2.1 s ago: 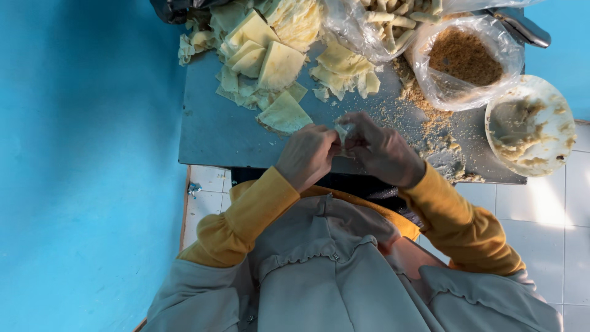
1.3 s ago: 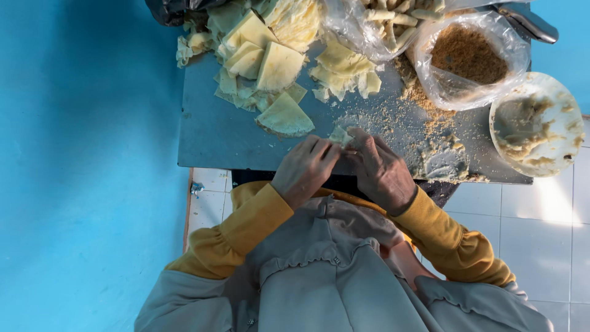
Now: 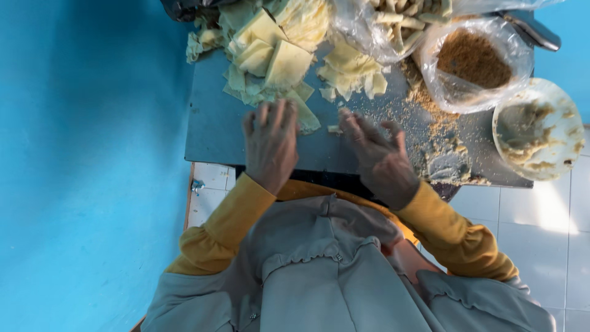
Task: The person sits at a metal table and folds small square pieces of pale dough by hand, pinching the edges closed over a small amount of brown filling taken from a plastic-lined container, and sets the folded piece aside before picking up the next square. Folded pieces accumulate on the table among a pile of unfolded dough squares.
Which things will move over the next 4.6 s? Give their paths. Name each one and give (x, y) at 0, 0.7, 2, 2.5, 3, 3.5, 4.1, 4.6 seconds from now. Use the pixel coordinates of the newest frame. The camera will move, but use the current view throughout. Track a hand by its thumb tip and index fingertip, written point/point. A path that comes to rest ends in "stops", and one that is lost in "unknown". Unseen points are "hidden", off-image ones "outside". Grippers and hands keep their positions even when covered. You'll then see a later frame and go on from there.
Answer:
thin pale dough wrapper: (301, 116) (301, 116) (329, 123) (340, 130) (346, 143) (340, 150) (359, 146) (359, 146)
torn pale dough scrap: hidden hidden hidden (393, 101) (413, 95) (341, 139) stops
left hand: (297, 128)/(294, 103) (291, 118)/(290, 115) (312, 127)/(319, 111) (325, 153)/(335, 136) (338, 157)/(340, 139) (331, 162)/(333, 148) (324, 171)/(328, 151) (462, 118)/(443, 124)
right hand: (363, 147)/(352, 110) (420, 27)/outside (329, 142)/(344, 98) (413, 103)/(444, 59) (445, 92)/(473, 47) (354, 146)/(368, 107) (543, 195)/(529, 159) (557, 177)/(513, 148)

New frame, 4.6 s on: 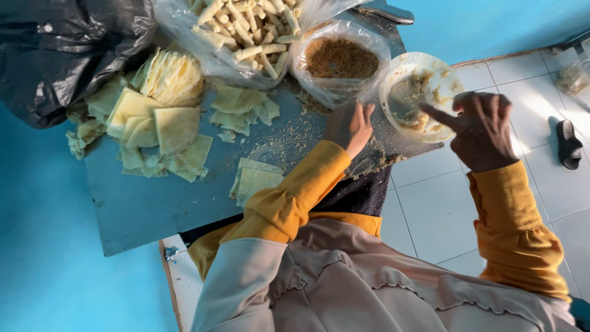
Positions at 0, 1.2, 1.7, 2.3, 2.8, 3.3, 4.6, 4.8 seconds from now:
white bowl of paste: (422, 97) (432, 105) (424, 94) stops
left hand: (373, 101)/(361, 112) (391, 111)/(391, 118) (388, 104)/(387, 116) (272, 170)/(277, 156) (270, 205)/(266, 189) (269, 205)/(265, 191) (257, 204)/(255, 194) (256, 203)/(254, 194)
right hand: (469, 122)/(425, 111) (479, 122)/(448, 121) (500, 103)/(460, 108) (387, 185)/(360, 161) (335, 165)/(295, 165) (288, 160)/(256, 150) (360, 76)/(334, 86) (339, 59)/(332, 59)

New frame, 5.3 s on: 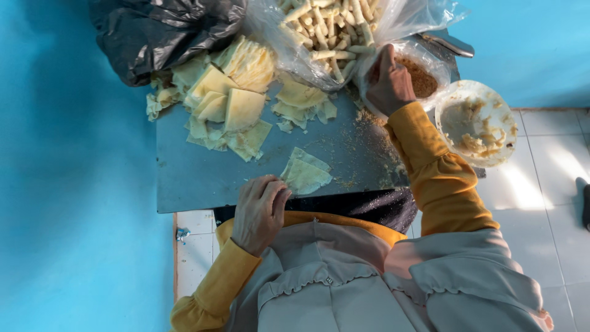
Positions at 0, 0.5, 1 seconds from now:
right hand: (373, 65)/(382, 49) (328, 153)/(331, 140) (339, 171)/(341, 162)

